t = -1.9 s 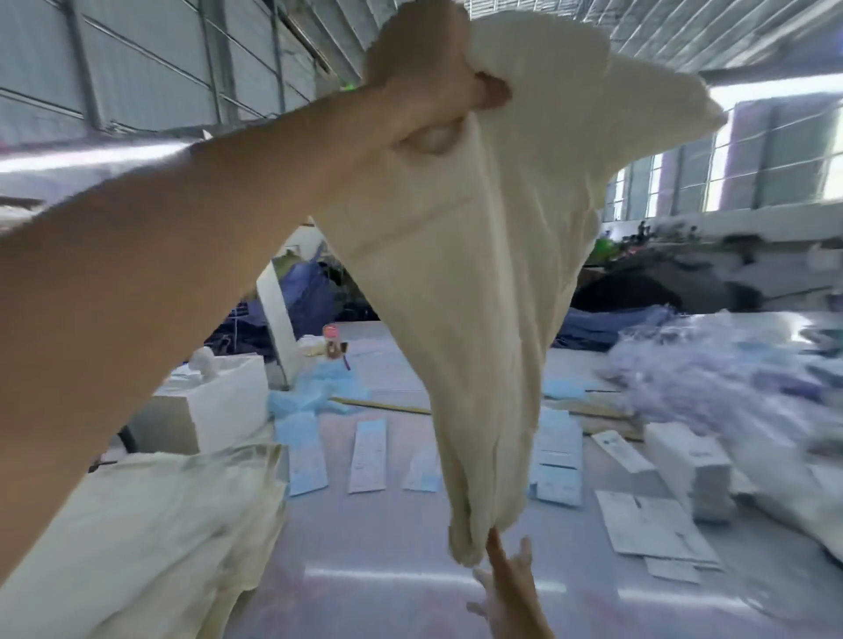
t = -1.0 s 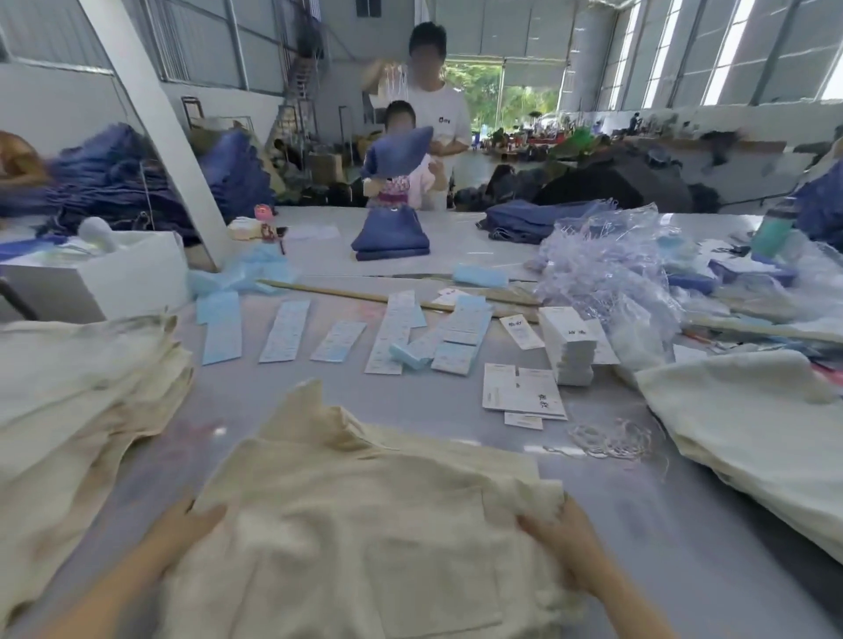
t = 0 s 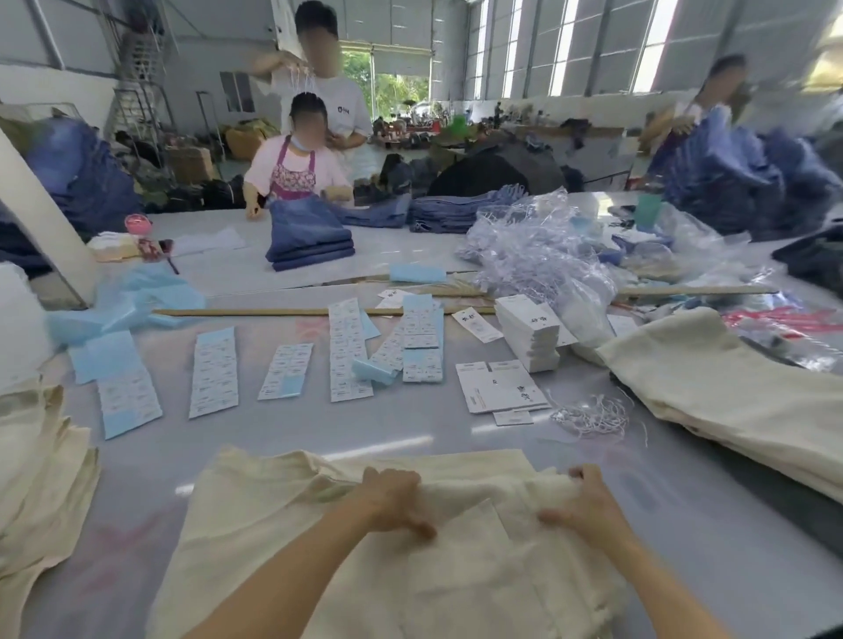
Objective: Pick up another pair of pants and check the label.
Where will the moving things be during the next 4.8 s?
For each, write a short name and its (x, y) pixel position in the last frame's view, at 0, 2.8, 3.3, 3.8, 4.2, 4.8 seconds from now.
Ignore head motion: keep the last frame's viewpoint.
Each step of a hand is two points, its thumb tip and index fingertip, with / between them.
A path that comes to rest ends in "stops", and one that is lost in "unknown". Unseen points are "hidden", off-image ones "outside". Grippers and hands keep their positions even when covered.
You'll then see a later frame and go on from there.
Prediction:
cream pants: (382, 560) hidden hidden (347, 567) (369, 578) (356, 579)

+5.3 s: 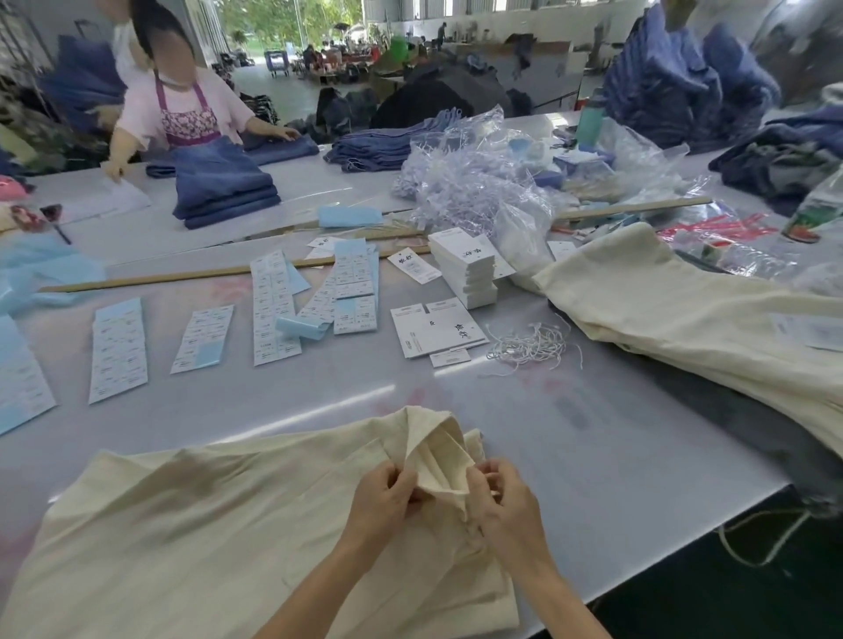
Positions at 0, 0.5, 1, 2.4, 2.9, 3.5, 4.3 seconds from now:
cream pants: (270, 540) (271, 532) (278, 526) (288, 508) (290, 512) (289, 522) (296, 526)
left hand: (420, 463)/(419, 486) (415, 481)/(414, 461) (418, 463)/(415, 478) (446, 466)/(455, 454) (442, 466)/(461, 454) (452, 463)/(443, 446) (209, 549)/(182, 496)
right hand: (470, 469)/(467, 485) (456, 471)/(464, 458) (494, 421)/(488, 419) (489, 478)/(484, 464) (495, 476)/(492, 466) (468, 401)/(479, 423) (360, 418)/(368, 426)

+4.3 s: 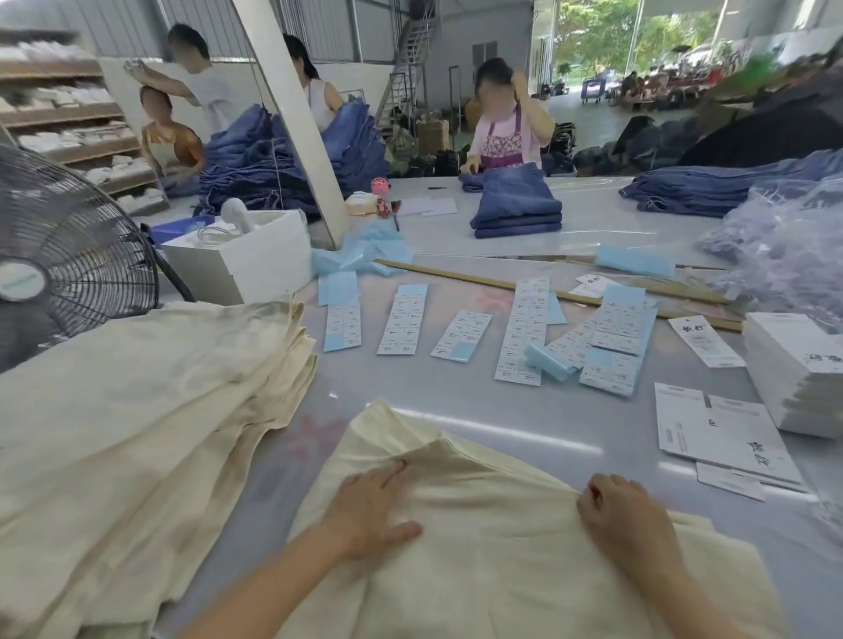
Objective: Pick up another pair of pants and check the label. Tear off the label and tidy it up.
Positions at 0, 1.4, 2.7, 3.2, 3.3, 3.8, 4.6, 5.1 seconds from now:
cream pants: (487, 553) hidden hidden hidden hidden hidden (383, 416) (383, 416)
left hand: (417, 520)/(412, 462) (353, 338)/(335, 336) (342, 322)/(341, 318) (338, 317)/(338, 322) (337, 316)/(337, 321) (337, 316)/(338, 320) (344, 327)/(344, 322) (343, 326)/(343, 324)
right hand: (587, 489)/(593, 503) (360, 333)/(366, 329) (351, 330)/(349, 321) (351, 331)/(349, 324) (350, 330)/(348, 319) (351, 329)/(350, 321) stops

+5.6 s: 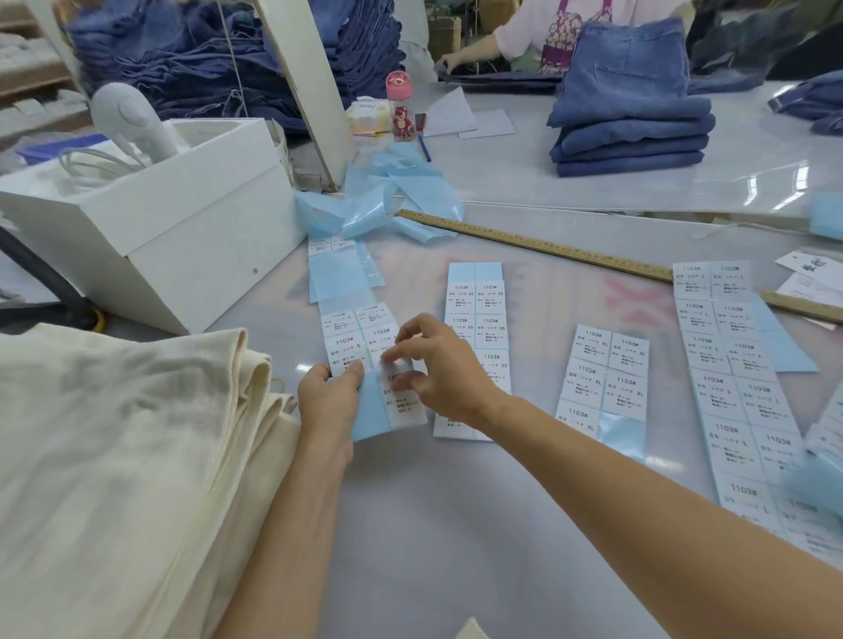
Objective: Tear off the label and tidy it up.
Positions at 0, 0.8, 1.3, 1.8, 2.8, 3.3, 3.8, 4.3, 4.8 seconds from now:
blue-backed sticker sheet: (370, 366) (368, 366) (425, 466) stops
small white sticker label: (404, 406) (401, 402) (637, 488) outside outside outside outside outside hidden
right hand: (390, 379)/(382, 356) (387, 374)/(384, 372) (677, 456)/(665, 446) unknown

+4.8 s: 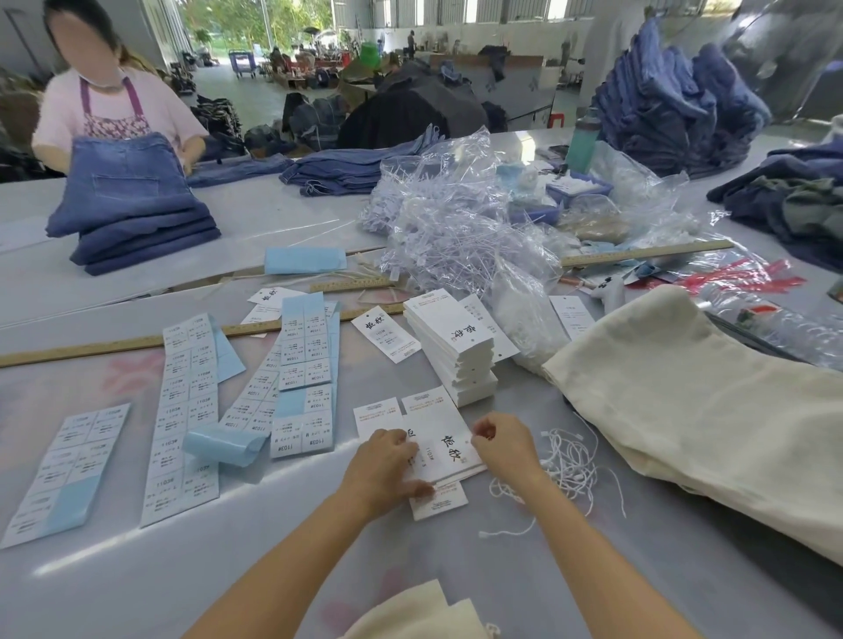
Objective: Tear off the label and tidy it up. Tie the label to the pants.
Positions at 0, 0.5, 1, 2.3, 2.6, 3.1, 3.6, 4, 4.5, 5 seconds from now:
white printed hang tag: (439, 430) (428, 416) (445, 419) (374, 490) (341, 608) outside outside outside outside outside
thin white tag string: hidden hidden hidden (467, 356) (389, 448) outside outside outside outside (105, 632)
left hand: (435, 483)/(414, 450) (412, 433)/(395, 457) (439, 469)/(420, 476) (369, 432)/(378, 428) (349, 485)/(306, 465) outside outside outside outside (87, 603)/(42, 627)
right hand: (477, 438)/(471, 432) (489, 404)/(483, 410) (432, 415)/(424, 426) (488, 356)/(471, 352) (372, 453)/(363, 480) outside outside (328, 566)/(314, 586) outside outside

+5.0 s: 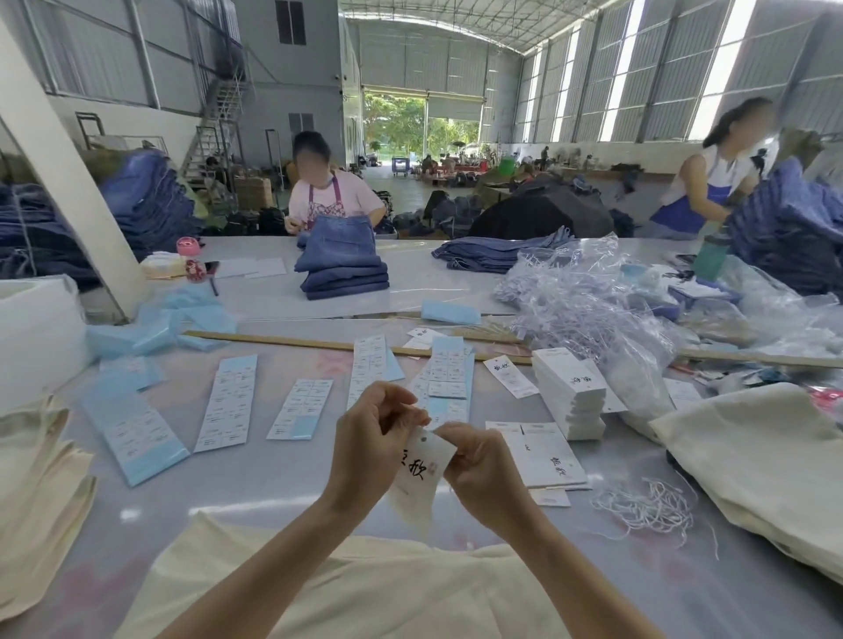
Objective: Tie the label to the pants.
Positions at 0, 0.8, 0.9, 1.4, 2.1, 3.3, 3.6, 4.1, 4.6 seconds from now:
cream pants: (375, 590) (375, 590) (375, 590) (375, 590) (375, 590) outside outside outside outside
white printed hang tag: (419, 477) (432, 506) (426, 514) (423, 514) (419, 638) outside stops
thin white tag string: (424, 422) (432, 445) (430, 443) (459, 520) (484, 633) outside outside outside outside
left hand: (416, 409)/(413, 404) (422, 435)/(416, 431) (421, 441)/(416, 435) (436, 458)/(429, 438) (432, 580)/(435, 593) outside outside outside outside
right hand: (433, 456)/(410, 458) (430, 460)/(417, 459) (430, 465)/(426, 447) (435, 467)/(442, 457) outside outside outside outside outside

